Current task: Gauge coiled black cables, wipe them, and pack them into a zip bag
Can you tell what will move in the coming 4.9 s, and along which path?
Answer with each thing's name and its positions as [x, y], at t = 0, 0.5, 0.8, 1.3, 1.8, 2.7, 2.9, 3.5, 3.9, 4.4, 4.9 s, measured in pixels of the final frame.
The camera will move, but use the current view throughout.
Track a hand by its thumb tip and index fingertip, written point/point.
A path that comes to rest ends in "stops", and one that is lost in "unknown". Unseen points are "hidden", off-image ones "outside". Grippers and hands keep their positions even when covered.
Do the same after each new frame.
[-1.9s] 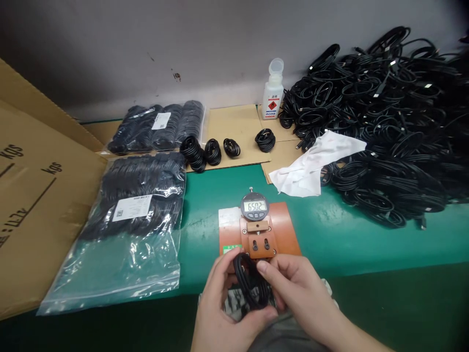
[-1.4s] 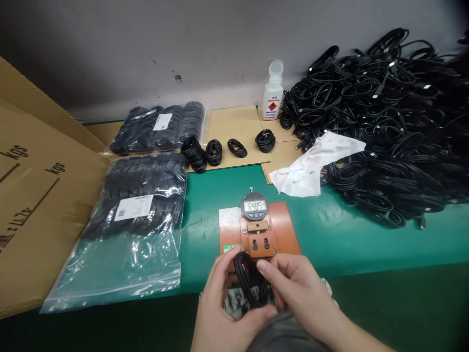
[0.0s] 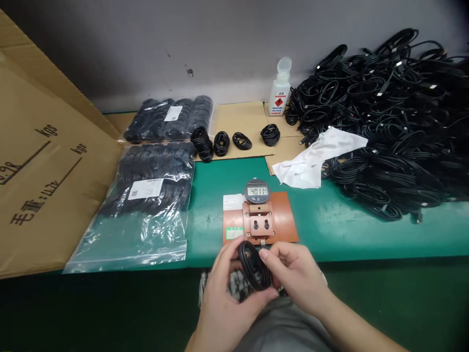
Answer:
coiled black cable: [254, 266] [253, 264] [252, 258] [252, 257] [252, 254] [251, 254] [251, 254] [255, 274] [256, 274] [254, 269] [252, 276]
left hand: [268, 284]/[242, 240] [263, 283]/[242, 236] [261, 278]/[243, 230] [263, 279]/[242, 230] [264, 273]/[241, 226] [264, 273]/[239, 226] [264, 272]/[238, 226] [265, 291]/[242, 244] [266, 290]/[245, 242] [257, 278]/[242, 246] [258, 271]/[258, 272]
right hand: [258, 249]/[273, 273] [258, 248]/[271, 274] [258, 244]/[272, 272] [258, 243]/[271, 271] [258, 237]/[271, 267] [258, 237]/[273, 267] [259, 237]/[272, 267] [261, 266]/[254, 262] [268, 273]/[258, 270] [265, 276]/[256, 266] [266, 284]/[262, 272]

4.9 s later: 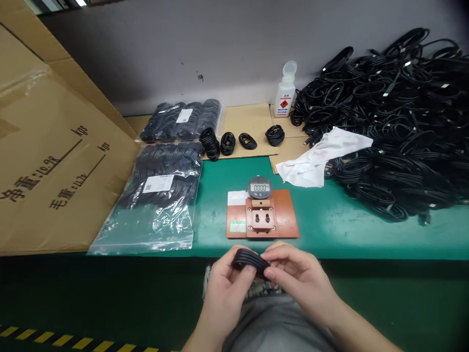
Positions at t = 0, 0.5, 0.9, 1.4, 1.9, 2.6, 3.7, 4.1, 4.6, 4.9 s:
coiled black cable: [251, 263] [250, 268] [249, 270] [250, 268] [255, 276] [262, 282] [260, 275] [260, 273] [256, 269] [257, 270]
left hand: [257, 259]/[258, 261] [253, 263]/[255, 266] [252, 268]/[258, 273] [251, 264]/[257, 270] [264, 271]/[261, 277] [263, 272]/[270, 278] [261, 268]/[268, 261] [251, 272]/[260, 250] [277, 298]/[251, 236] [270, 285]/[252, 244]
right hand: [264, 270]/[261, 260] [266, 276]/[263, 267] [264, 277]/[263, 267] [263, 285]/[263, 269] [265, 275]/[265, 272] [270, 270]/[273, 285] [269, 282]/[278, 287] [272, 271]/[275, 280] [269, 268]/[272, 282] [267, 259]/[269, 276]

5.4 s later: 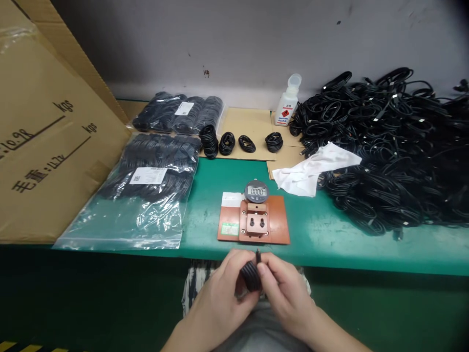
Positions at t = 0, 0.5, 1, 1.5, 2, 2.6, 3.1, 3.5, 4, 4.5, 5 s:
coiled black cable: [251, 275] [255, 282] [251, 271] [253, 269] [250, 269] [248, 262] [248, 261] [248, 260] [243, 269] [244, 278] [246, 260]
left hand: [249, 283]/[257, 257] [236, 283]/[259, 259] [251, 285]/[251, 245] [248, 273]/[250, 271] [247, 269]/[248, 272] [249, 269]/[252, 260] [249, 269]/[253, 258] [249, 270]/[252, 259] [247, 278]/[246, 254] [249, 282]/[247, 269] [252, 270]/[250, 253]
right hand: [259, 264]/[254, 280] [256, 270]/[268, 287] [256, 245]/[259, 269] [256, 239]/[256, 267] [257, 235]/[257, 266] [258, 232]/[250, 256] [262, 231]/[253, 258] [262, 231]/[256, 259] [255, 247]/[261, 279] [256, 254]/[258, 279] [260, 237]/[261, 267]

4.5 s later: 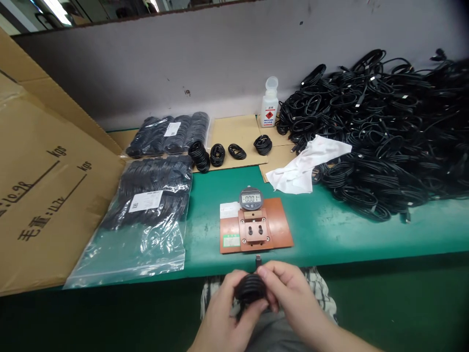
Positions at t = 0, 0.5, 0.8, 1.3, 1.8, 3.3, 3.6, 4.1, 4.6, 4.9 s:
coiled black cable: [251, 290] [250, 271] [250, 270] [249, 263] [249, 263] [249, 262] [249, 262] [249, 263] [250, 266] [247, 279]
left hand: [258, 293]/[254, 280] [259, 280]/[255, 262] [258, 281]/[254, 261] [257, 274]/[252, 250] [256, 273]/[252, 250] [257, 274]/[254, 250] [256, 274]/[253, 250] [256, 275]/[253, 251] [256, 278]/[246, 247] [252, 291]/[243, 259]
right hand: [257, 265]/[265, 289] [259, 246]/[267, 276] [258, 246]/[267, 278] [259, 241]/[269, 273] [260, 241]/[269, 273] [260, 242]/[270, 274] [260, 241]/[270, 273] [259, 241]/[269, 273] [260, 244]/[270, 276] [261, 257]/[270, 300]

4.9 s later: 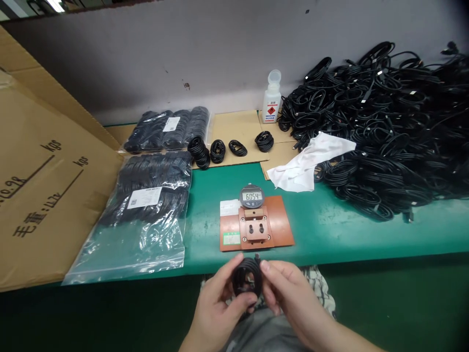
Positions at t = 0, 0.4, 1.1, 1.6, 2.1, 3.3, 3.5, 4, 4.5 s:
coiled black cable: [247, 279] [247, 284] [251, 294] [251, 300] [254, 301] hidden hidden [192, 148] [192, 148]
coiled black cable: [237, 148] [237, 148] [237, 148] [237, 148] [237, 148] [237, 148] [237, 148] [237, 146] [213, 143]
left hand: [252, 291]/[243, 258] [258, 295]/[230, 253] [257, 306]/[244, 254] [268, 329]/[245, 262] [274, 336]/[252, 264] [228, 146]/[212, 136] [231, 150]/[211, 137] [243, 151]/[236, 142] [216, 138]/[213, 126]
right hand: [261, 257]/[270, 299] [254, 280]/[261, 297] [248, 281]/[264, 303] [252, 287]/[272, 311] [255, 296]/[276, 333] [306, 214]/[300, 227] [308, 212]/[301, 227] [306, 214]/[299, 228] [302, 217]/[296, 231]

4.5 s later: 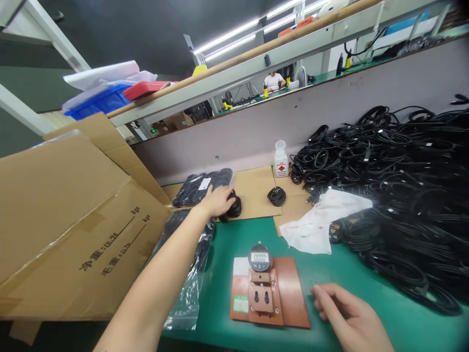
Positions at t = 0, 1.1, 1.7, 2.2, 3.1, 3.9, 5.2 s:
coiled black cable: [276, 194] [276, 194] [275, 193] [263, 196] outside outside outside
left hand: [236, 197]/[234, 186] [238, 205]/[237, 195] [268, 199]/[267, 191] [265, 198]/[262, 196] outside outside outside
right hand: [312, 290]/[312, 306] [310, 291]/[314, 314] [310, 286]/[314, 309] [313, 285]/[315, 306] [292, 337]/[292, 335] outside outside

